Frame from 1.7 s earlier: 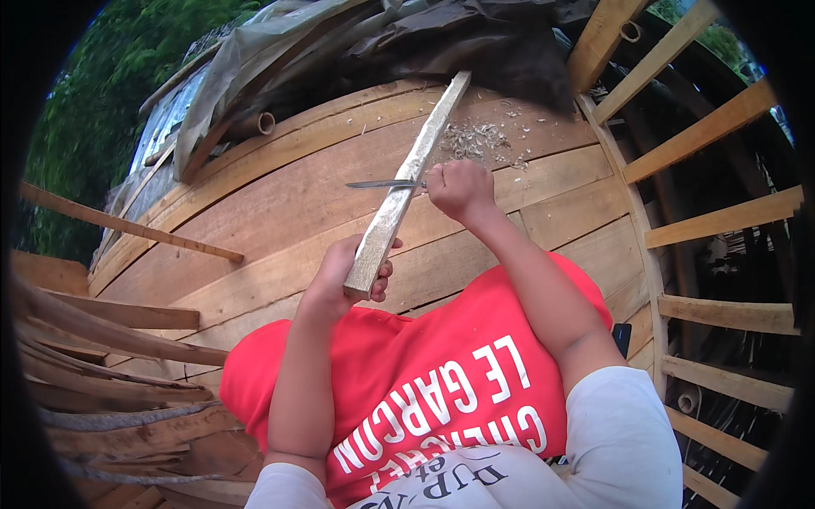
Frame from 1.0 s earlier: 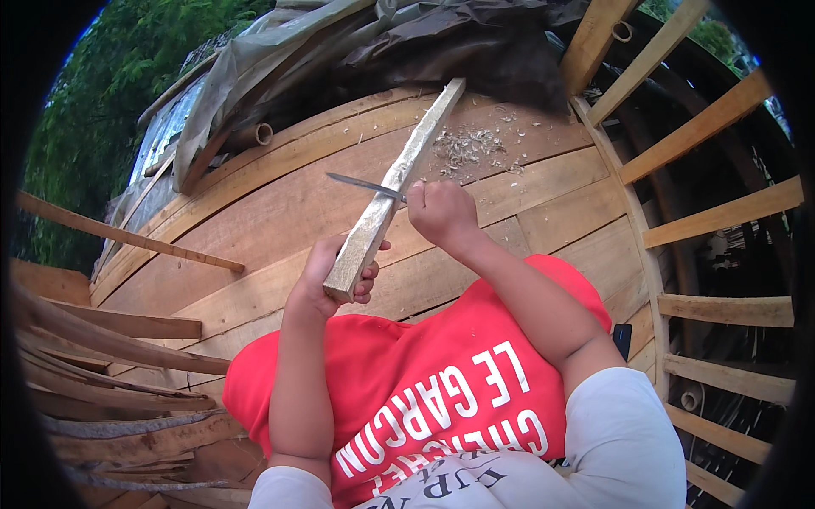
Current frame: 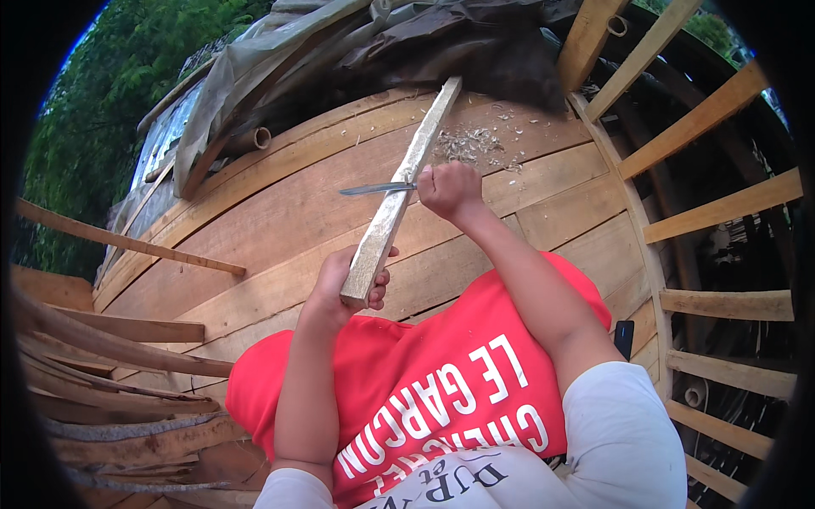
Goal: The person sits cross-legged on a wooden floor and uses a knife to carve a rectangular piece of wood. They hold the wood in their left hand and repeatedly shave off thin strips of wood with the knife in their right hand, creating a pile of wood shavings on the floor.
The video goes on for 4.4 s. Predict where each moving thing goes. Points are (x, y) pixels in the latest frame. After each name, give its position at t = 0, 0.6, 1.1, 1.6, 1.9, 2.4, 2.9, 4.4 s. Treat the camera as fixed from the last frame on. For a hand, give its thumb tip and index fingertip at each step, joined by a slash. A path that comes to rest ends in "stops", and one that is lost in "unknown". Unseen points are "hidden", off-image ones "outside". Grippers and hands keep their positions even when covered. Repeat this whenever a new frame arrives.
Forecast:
metal-bladed knife: (393, 187) (446, 138) (369, 218) (364, 206) (361, 215) (378, 183) (394, 180) (395, 178)
right hand: (423, 169)/(433, 187) (459, 149)/(464, 167) (406, 201)/(419, 217) (403, 196)/(416, 214) (397, 200)/(411, 219) (414, 179)/(424, 199) (427, 172)/(433, 191) (424, 163)/(436, 175)

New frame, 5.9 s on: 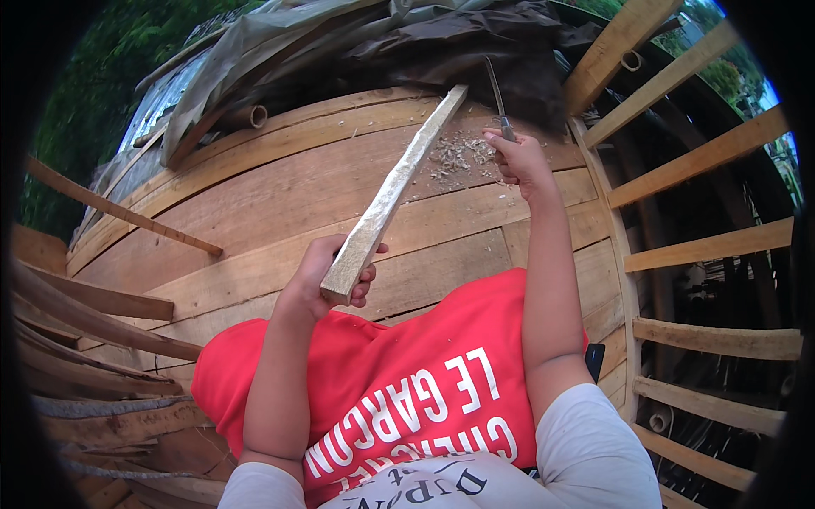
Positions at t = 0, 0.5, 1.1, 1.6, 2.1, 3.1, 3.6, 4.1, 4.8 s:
metal-bladed knife: (500, 108) (399, 159) (413, 152) (410, 155) (409, 157) (401, 162) (401, 163) stops
left hand: (356, 237)/(384, 251) (354, 236)/(380, 249) (351, 230)/(373, 252) (354, 226)/(366, 249) (353, 228)/(361, 252) stops
right hand: (485, 135)/(486, 139) (417, 168)/(431, 192) (423, 160)/(447, 193) (423, 159)/(442, 195) (420, 169)/(438, 194) (418, 169)/(433, 191) (424, 169)/(437, 192) (422, 173)/(434, 196) (425, 173)/(431, 198)

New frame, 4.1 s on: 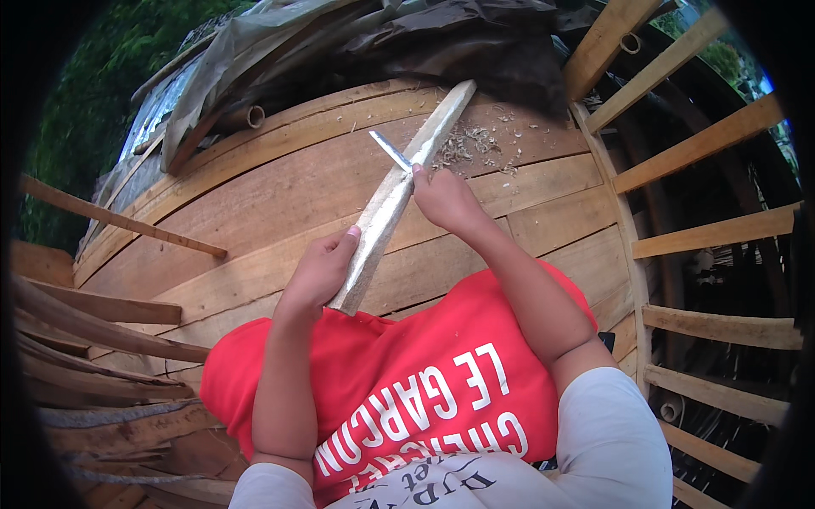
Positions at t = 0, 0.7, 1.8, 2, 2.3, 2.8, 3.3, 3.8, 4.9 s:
metal-bladed knife: (401, 159) (401, 162) (407, 151) (405, 161) (404, 166) (402, 163) (443, 118) (500, 105) (421, 140)
right hand: (423, 164)/(437, 187) (426, 164)/(434, 189) (414, 160)/(447, 187) (418, 166)/(444, 201) (406, 172)/(440, 204) (406, 165)/(444, 192) (449, 124)/(478, 168) (483, 114)/(503, 144) (431, 155)/(445, 181)

